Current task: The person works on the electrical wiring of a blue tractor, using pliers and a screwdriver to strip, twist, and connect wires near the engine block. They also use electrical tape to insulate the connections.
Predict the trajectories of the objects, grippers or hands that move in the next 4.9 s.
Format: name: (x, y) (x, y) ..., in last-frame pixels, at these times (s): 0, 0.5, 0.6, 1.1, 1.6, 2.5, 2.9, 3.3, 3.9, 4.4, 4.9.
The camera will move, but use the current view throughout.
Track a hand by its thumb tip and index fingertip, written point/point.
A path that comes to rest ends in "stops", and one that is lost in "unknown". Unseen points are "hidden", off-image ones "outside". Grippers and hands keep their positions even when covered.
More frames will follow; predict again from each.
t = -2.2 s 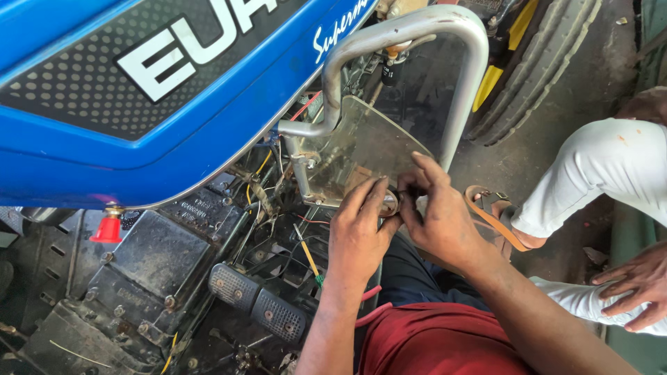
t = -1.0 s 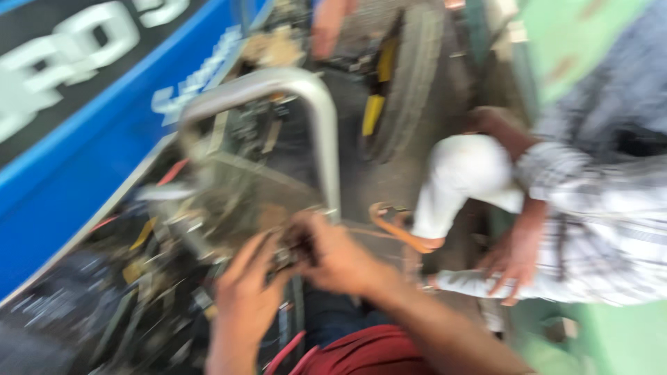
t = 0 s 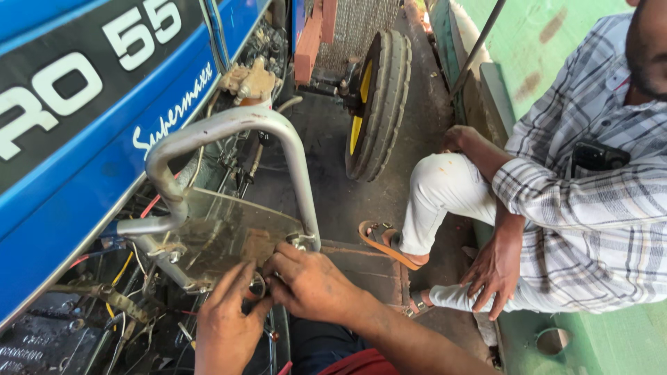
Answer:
black electrical tape roll: (255, 288) (251, 285) (249, 288) (265, 275) (245, 280) (170, 280) (158, 284) (163, 277) (163, 275) (166, 274) (158, 271)
left hand: (272, 300)/(252, 260) (272, 301)/(249, 258) (271, 301)/(249, 258) (268, 289)/(255, 252) (246, 290)/(227, 255) (146, 281)/(142, 268) (137, 281)/(131, 270) (139, 276)/(133, 272) (139, 275)/(134, 271) (142, 274)/(139, 269) (133, 291)/(138, 269)
right hand: (276, 286)/(273, 274) (267, 286)/(263, 268) (266, 284)/(263, 269) (279, 277)/(281, 264) (254, 278)/(246, 271) (184, 281)/(181, 274) (171, 273)/(155, 267) (172, 273)/(156, 270) (180, 273)/(164, 267) (182, 274)/(170, 269) (181, 273)/(163, 268)

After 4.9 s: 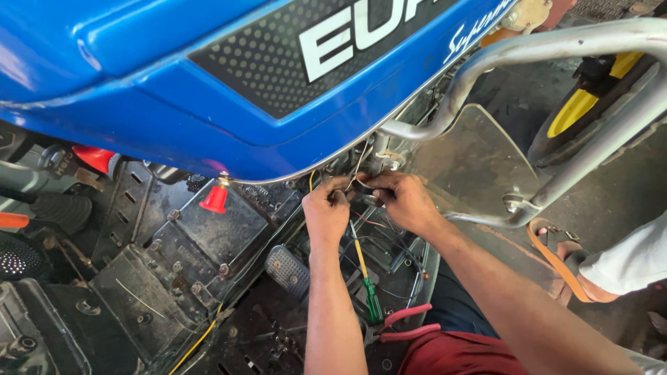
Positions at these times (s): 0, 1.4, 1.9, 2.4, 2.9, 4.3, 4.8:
black electrical tape roll: (362, 183) (348, 165) (364, 179) (356, 182) (357, 174) (359, 174) (364, 185)
left hand: (335, 191)/(347, 174) (345, 178)/(336, 157) (350, 182)/(349, 171) (346, 183)/(346, 180) (347, 171)/(342, 186) (357, 181)/(346, 174) (352, 181)/(350, 176)
right hand: (379, 194)/(367, 183) (373, 193)/(364, 167) (362, 187)/(359, 175) (375, 182)/(362, 180) (361, 191)/(359, 175) (365, 188)/(365, 176) (369, 194)/(370, 188)

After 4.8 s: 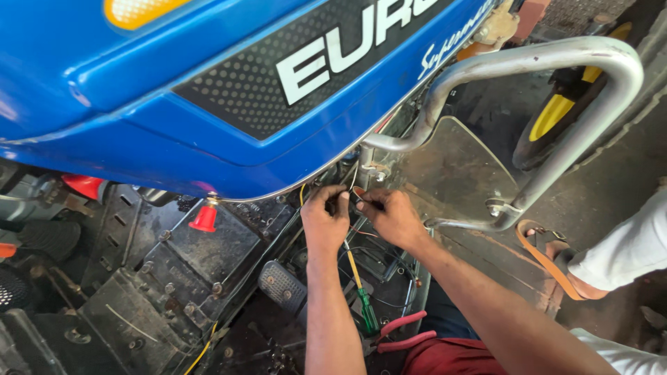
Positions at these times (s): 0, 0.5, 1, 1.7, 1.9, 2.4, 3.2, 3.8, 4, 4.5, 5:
black electrical tape roll: (355, 197) (353, 195) hidden hidden hidden hidden (427, 270) (412, 272) (388, 288) stops
thin wire with white end: (352, 182) (350, 181) (350, 180) (349, 179) (346, 185) (350, 183) (343, 184) (308, 213) (305, 222) (303, 228) (321, 224)
left hand: (344, 194)/(342, 189) (345, 194)/(344, 191) (356, 201)/(353, 200) (339, 190)/(338, 190) (343, 202)/(341, 194) (346, 191)/(344, 192) (341, 195)/(336, 194) (290, 216)/(289, 197) (286, 226)/(270, 211) (272, 219)/(271, 208) (315, 225)/(310, 219)
right hand: (361, 205)/(362, 199) (353, 199)/(359, 191) (360, 203)/(361, 201) (388, 306)/(383, 302) (415, 300)/(406, 297) (406, 306)/(399, 299) (424, 285)/(426, 269) (414, 286)/(403, 264) (395, 292)/(384, 278) (400, 292)/(391, 283) (416, 284)/(408, 274)

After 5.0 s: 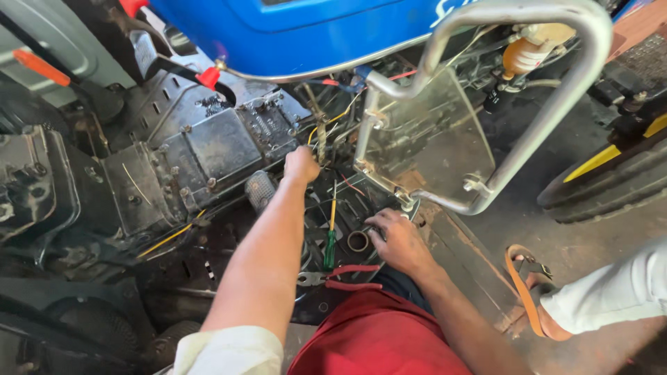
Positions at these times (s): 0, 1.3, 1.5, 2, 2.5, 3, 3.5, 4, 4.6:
thin wire with white end: (318, 165) (308, 149) (308, 149) (307, 151) (308, 148) (316, 150) (308, 147) (303, 153) hidden
left hand: (313, 162)/(311, 156) (303, 141)/(309, 140) (294, 145)/(306, 140) (303, 152)/(306, 144) (300, 154)/(310, 141) (303, 157)/(310, 148) (297, 148)/(305, 141) (288, 154)/(304, 146) (300, 148)/(310, 147)
right hand: (370, 233)/(368, 223) (367, 243)/(366, 233) (366, 241)/(363, 231) (368, 245)/(367, 236) (363, 243)/(361, 234) (361, 242)/(359, 233) (366, 245)/(360, 236) stops

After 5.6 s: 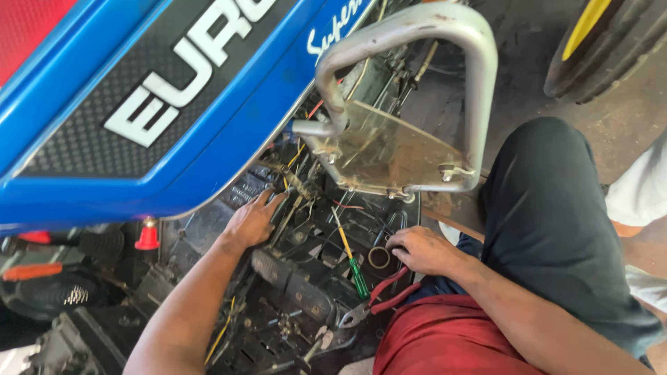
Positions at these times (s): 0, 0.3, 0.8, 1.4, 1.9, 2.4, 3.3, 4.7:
left hand: (270, 224)/(285, 194) (264, 223)/(282, 215) (261, 221)/(276, 213) (264, 219)/(285, 206) (275, 211)/(283, 211) (237, 200)/(227, 193) (249, 289)/(257, 288) (242, 301)/(247, 302)
right hand: (396, 254)/(390, 247) (398, 253)/(391, 246) (397, 251)/(392, 245) (398, 254)/(393, 246) (402, 254)/(395, 247) (396, 245)/(390, 237) (403, 220)/(396, 214) (400, 222)/(393, 216)

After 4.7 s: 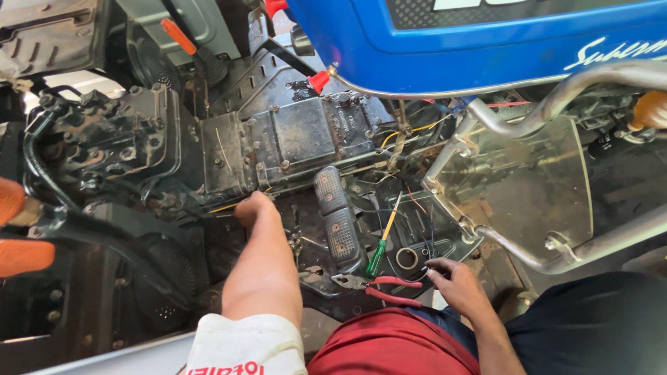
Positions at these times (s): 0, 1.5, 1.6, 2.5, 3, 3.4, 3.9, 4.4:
left hand: (254, 198)/(255, 202) (265, 189)/(265, 191) (265, 188)/(264, 190) (299, 179)/(303, 176) (287, 154)/(294, 156) (296, 173)/(303, 177) (286, 162)/(305, 171) (286, 158)/(302, 166)

